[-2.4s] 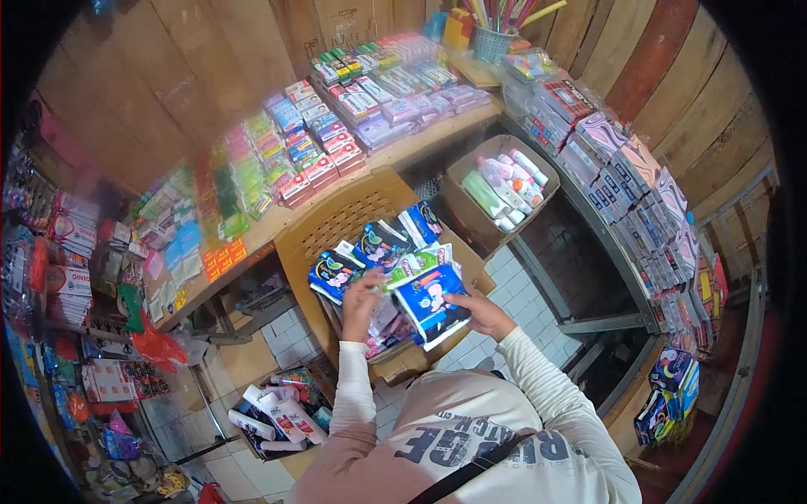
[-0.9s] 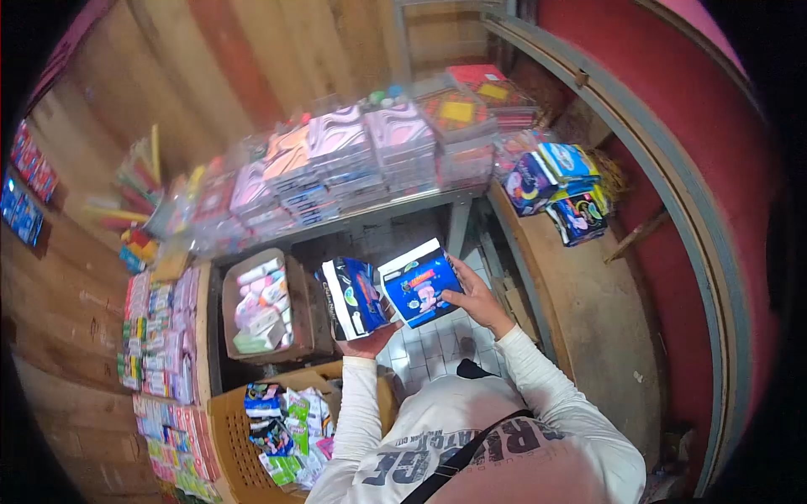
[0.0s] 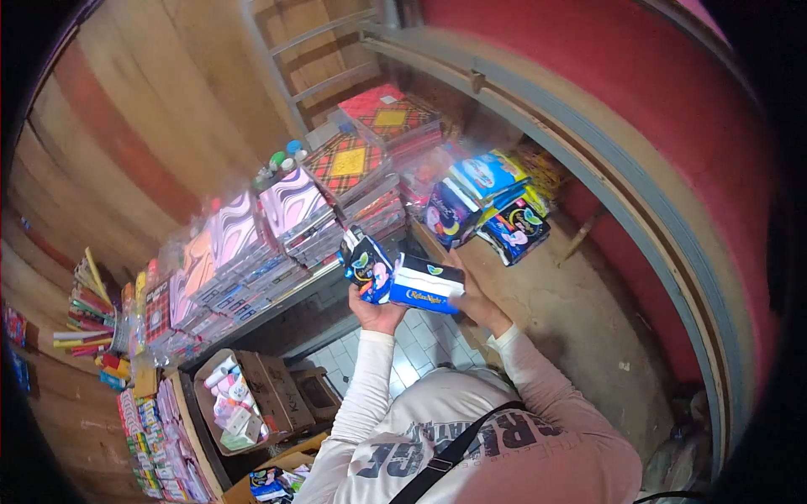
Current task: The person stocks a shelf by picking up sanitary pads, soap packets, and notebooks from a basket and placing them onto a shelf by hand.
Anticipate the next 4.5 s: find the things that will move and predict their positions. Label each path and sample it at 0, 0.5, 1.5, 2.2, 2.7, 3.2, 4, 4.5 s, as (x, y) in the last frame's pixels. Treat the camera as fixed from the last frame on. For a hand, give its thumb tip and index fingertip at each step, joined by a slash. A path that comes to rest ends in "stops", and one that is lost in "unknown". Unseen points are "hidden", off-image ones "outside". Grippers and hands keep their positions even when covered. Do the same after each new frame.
blue sanitary pad pack: (426, 285) (485, 268) (467, 255) stops
black sanitary pad pack: (368, 267) (373, 283) (416, 250) (510, 229) (506, 230) (489, 227) (491, 232) (484, 226)
left hand: (353, 278)/(381, 257) (362, 292)/(386, 285) (405, 262)/(412, 261) (480, 253)/(468, 245) (476, 275)/(458, 245) (471, 273)/(455, 244) (470, 277)/(455, 241) (467, 293)/(442, 258)
right hand: (443, 298)/(454, 250) (480, 281)/(495, 269) (479, 286)/(505, 255) (513, 246)/(526, 227) (507, 250)/(528, 219) (492, 248)/(507, 215) (489, 238)/(507, 210) (486, 236)/(499, 218)

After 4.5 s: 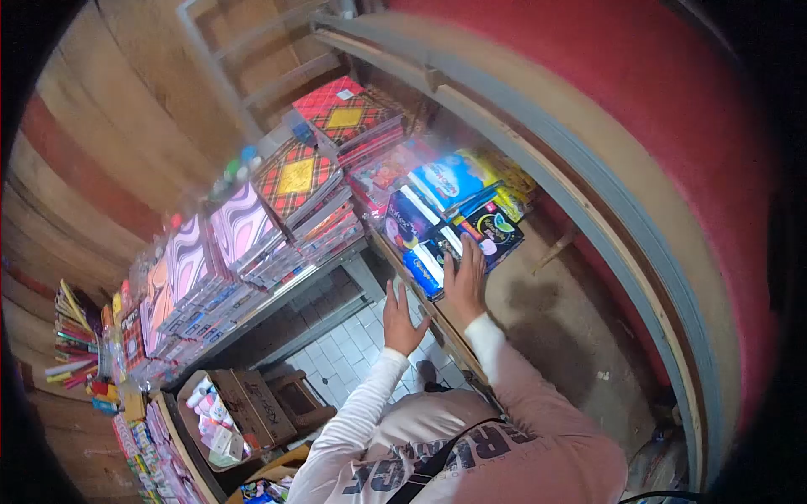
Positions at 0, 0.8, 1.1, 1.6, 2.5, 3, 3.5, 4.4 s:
blue and black sanitary pad pack: hidden outside outside outside (278, 500) (278, 468) (287, 430) (480, 279)
blue and black sanitary pad pack: hidden (259, 496) (259, 496) (259, 496) (258, 497) (263, 489) (271, 476) (402, 336)
left hand: (429, 318)/(399, 283) (345, 450)/(332, 444) outside outside outside (257, 495)/outside (259, 499)/(260, 485) (376, 347)/(392, 327)
right hand: (446, 259)/(462, 237) (343, 438)/(333, 428) (320, 494)/(308, 487) outside/(306, 503) outside/(279, 497) (281, 480)/(280, 464) (292, 446)/(294, 426) (496, 298)/(505, 288)

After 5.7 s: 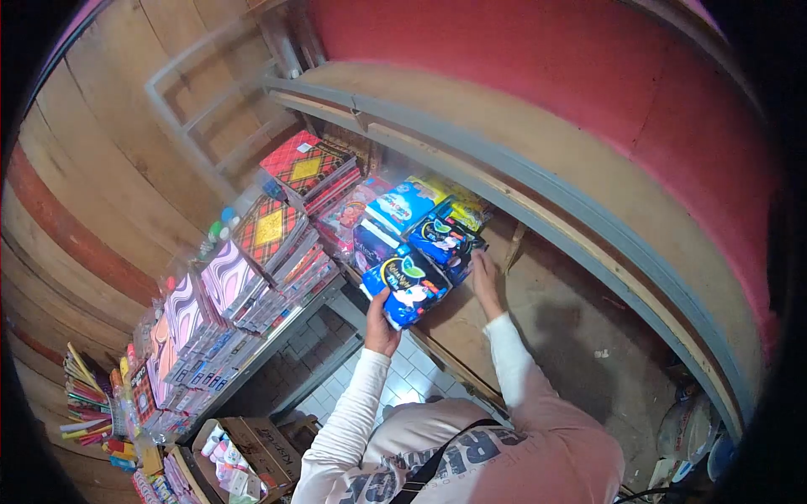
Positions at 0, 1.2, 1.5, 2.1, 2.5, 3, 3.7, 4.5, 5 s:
blue and black sanitary pad pack: (407, 286) (455, 213) stops
left hand: (385, 289)/(394, 279) (353, 383)/(363, 380) (389, 327)/(378, 322) (406, 306)/(401, 297) (378, 367)/(380, 367) (391, 369)/(389, 363) (394, 273)/(389, 233) (432, 225)/(436, 191) (421, 205)/(411, 178)
right hand: (474, 253)/(476, 250) (463, 224)/(479, 212) (464, 226)/(483, 214) (455, 243)/(474, 231) (446, 339)/(472, 322) (442, 369)/(468, 354) (424, 285)/(444, 281) (437, 250)/(454, 250) (477, 220)/(470, 217)

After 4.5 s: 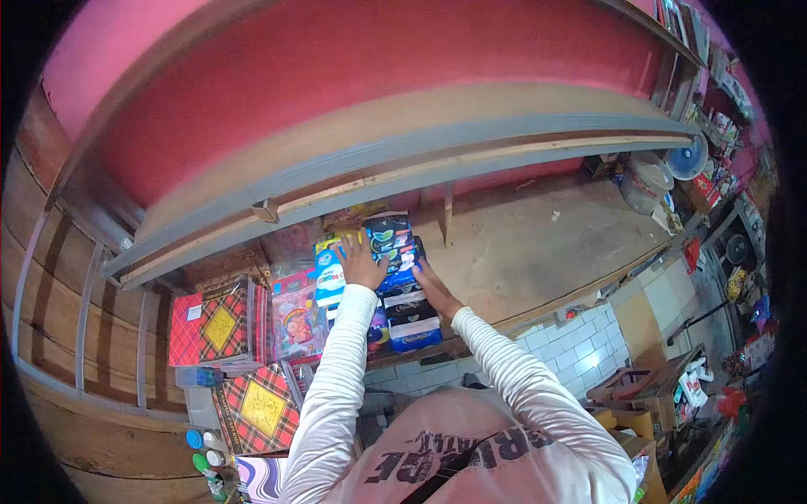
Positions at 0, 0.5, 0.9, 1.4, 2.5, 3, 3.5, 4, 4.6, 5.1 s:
green Nuvo soap pouch: hidden hidden hidden hidden outside outside outside (623, 476) (606, 423) (542, 388)
green Nuvo soap pouch: hidden hidden hidden hidden (604, 503) (604, 503) (604, 503) outside (624, 501) (621, 399)
left hand: (385, 259)/(361, 230) (358, 254)/(327, 242) (363, 260)/(331, 251) (475, 350)/(476, 336) (516, 414)/(514, 405) (573, 451)/(575, 444) (628, 501)/(645, 490) (614, 471)/(614, 469) (596, 419)/(598, 414) (535, 385)/(537, 376)
right hand: (417, 267)/(418, 259) (419, 216)/(403, 224) (430, 227)/(422, 231) (502, 380)/(502, 375) (594, 503)/outside outside outside outside (624, 502)/outside (634, 404)/(634, 400)

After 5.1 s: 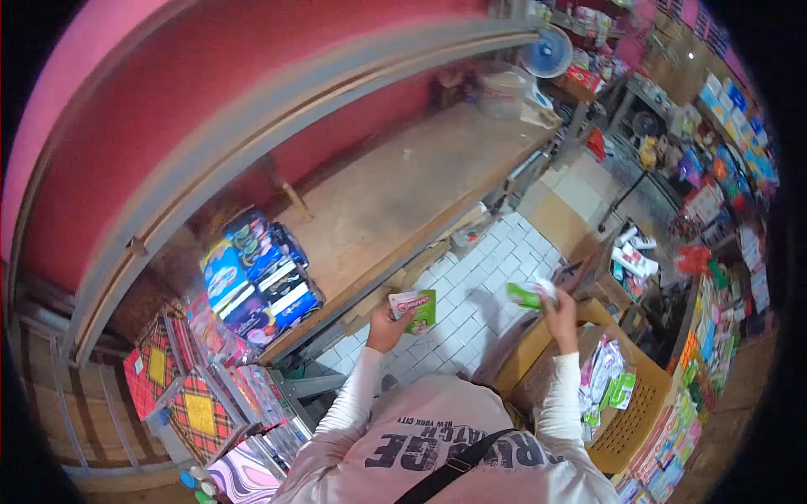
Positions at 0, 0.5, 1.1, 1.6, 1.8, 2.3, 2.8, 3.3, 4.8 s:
green Nuvo soap pouch: (414, 310) (298, 335) (297, 344) (298, 321) (303, 291) (304, 235) (310, 267) (308, 268) (360, 284)
green Nuvo soap pouch: (531, 295) (335, 264) (325, 283) stops
left hand: (412, 311)/(412, 301) (302, 336)/(299, 330) (299, 345)/(296, 343) (300, 324)/(296, 321) (306, 292)/(301, 288) (303, 272)/(293, 264) (301, 269)/(299, 264) (301, 271)/(300, 267) (445, 342)/(442, 333)
right hand: (544, 296)/(545, 292) (339, 255)/(339, 250) (325, 275)/(321, 273) (322, 267)/(317, 253) (305, 265)/(300, 262) (310, 221)/(310, 218) (315, 258)/(314, 257) (321, 262)/(316, 259) (593, 406)/(589, 405)

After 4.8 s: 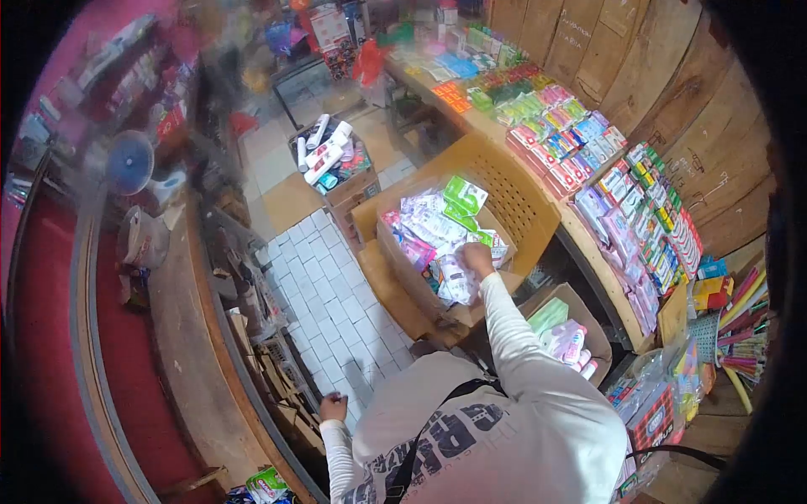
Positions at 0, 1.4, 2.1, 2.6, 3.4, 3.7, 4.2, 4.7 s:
green Nuvo soap pouch: (487, 242) (427, 265) (424, 279) (407, 287) (367, 321) (335, 318) (297, 419) (298, 501)
green Nuvo soap pouch: (464, 194) (464, 194) (464, 194) (464, 194) (456, 188) (380, 254) (279, 412) (285, 487)
left hand: (345, 396)/(338, 395) (419, 251)/(415, 251) (421, 254)/(423, 262) (405, 275)/(408, 280) (349, 310)/(348, 300) (348, 331)/(343, 332) (307, 417)/(302, 430) (305, 497)/(305, 502)
right hand: (463, 247)/(461, 250) (433, 259)/(426, 259) (422, 257)/(416, 255) (447, 223)/(448, 228) (456, 190)/(459, 180) (384, 241)/(375, 230) (270, 421)/(260, 404) (278, 492)/(275, 483)

